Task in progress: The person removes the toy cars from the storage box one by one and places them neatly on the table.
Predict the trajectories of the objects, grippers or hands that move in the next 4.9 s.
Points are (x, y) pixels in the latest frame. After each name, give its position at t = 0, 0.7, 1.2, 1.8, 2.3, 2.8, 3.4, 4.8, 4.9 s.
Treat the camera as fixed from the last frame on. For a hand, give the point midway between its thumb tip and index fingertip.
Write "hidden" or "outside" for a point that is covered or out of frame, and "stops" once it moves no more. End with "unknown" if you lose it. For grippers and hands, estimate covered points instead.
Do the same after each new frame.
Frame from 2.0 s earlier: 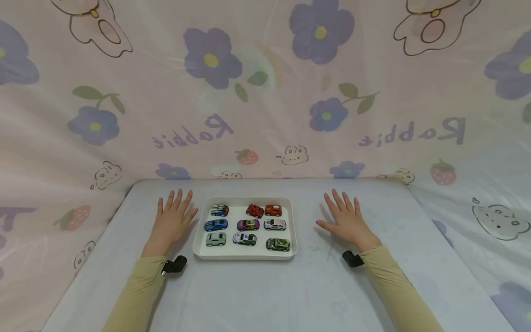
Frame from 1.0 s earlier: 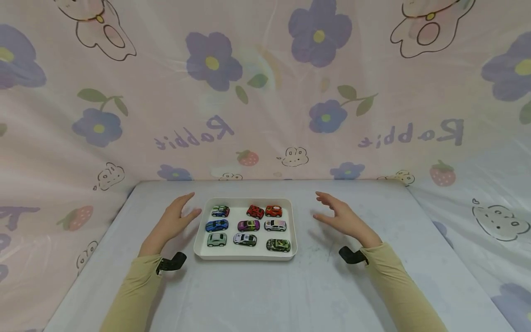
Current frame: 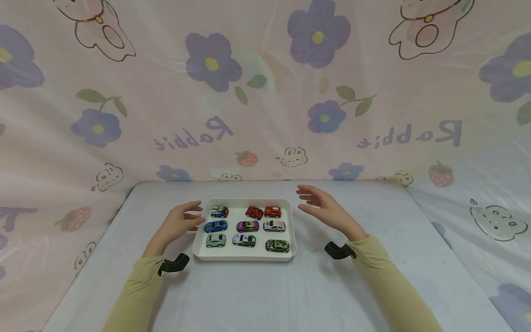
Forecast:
right hand: (300, 197) (266, 196) (243, 203) (229, 209) (224, 210) (223, 212) (225, 216) stops

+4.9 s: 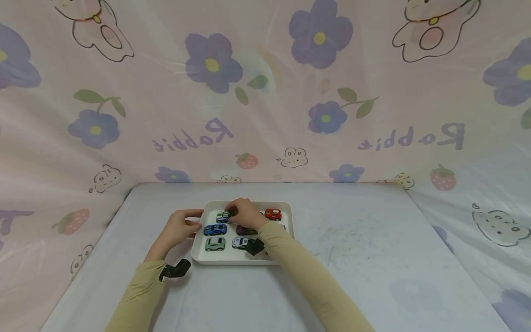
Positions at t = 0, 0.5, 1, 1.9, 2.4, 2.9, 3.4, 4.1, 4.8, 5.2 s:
white, green and blue toy car: (223, 217) (230, 214) (251, 211) (300, 204) (310, 209) (311, 213) (307, 213) stops
right hand: (228, 217) (233, 213) (255, 211) (306, 205) (316, 211) (317, 213) (315, 213) (313, 214) (314, 213) (314, 205)

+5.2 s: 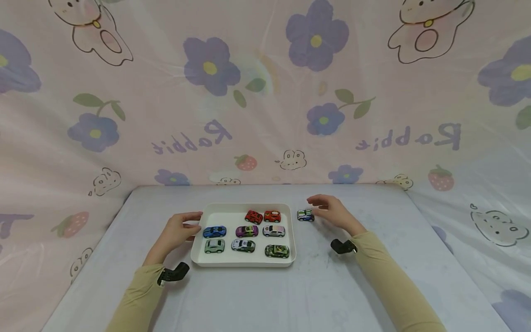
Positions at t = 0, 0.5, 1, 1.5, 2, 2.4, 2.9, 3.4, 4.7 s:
right hand: (312, 206) (294, 196) (267, 195) (242, 208) (229, 216) (221, 225) (216, 229) stops

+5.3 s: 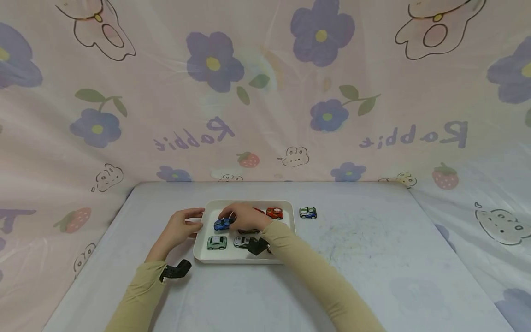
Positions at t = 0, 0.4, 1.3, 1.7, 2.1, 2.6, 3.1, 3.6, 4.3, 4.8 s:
blue toy car: (224, 223) (237, 219) (277, 225) (301, 217) (314, 220) (315, 225) stops
right hand: (225, 226) (239, 221) (278, 225) (302, 219) (317, 221) (320, 226) (318, 229) stops

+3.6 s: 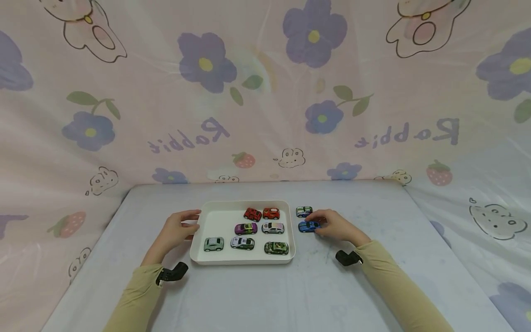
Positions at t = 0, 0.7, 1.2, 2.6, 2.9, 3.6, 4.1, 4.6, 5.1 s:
right hand: (313, 227) (312, 228) (312, 227) (271, 209) (251, 215) (221, 229) (216, 241) (214, 245) (213, 247)

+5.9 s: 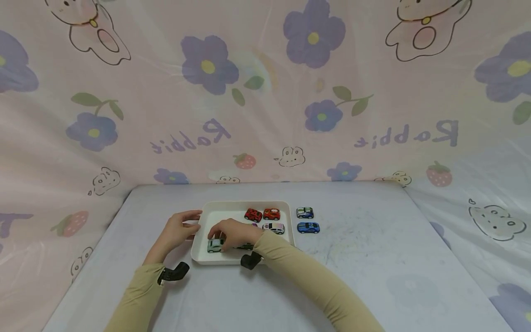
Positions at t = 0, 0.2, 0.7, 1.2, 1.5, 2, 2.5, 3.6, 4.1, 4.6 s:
pale mint green toy car: (217, 244) (217, 243) (228, 236) (245, 229) (259, 224) (282, 225) (303, 231) (313, 245) stops
right hand: (216, 247) (217, 246) (229, 239) (247, 231) (259, 226) (283, 225) (304, 232) (314, 247) stops

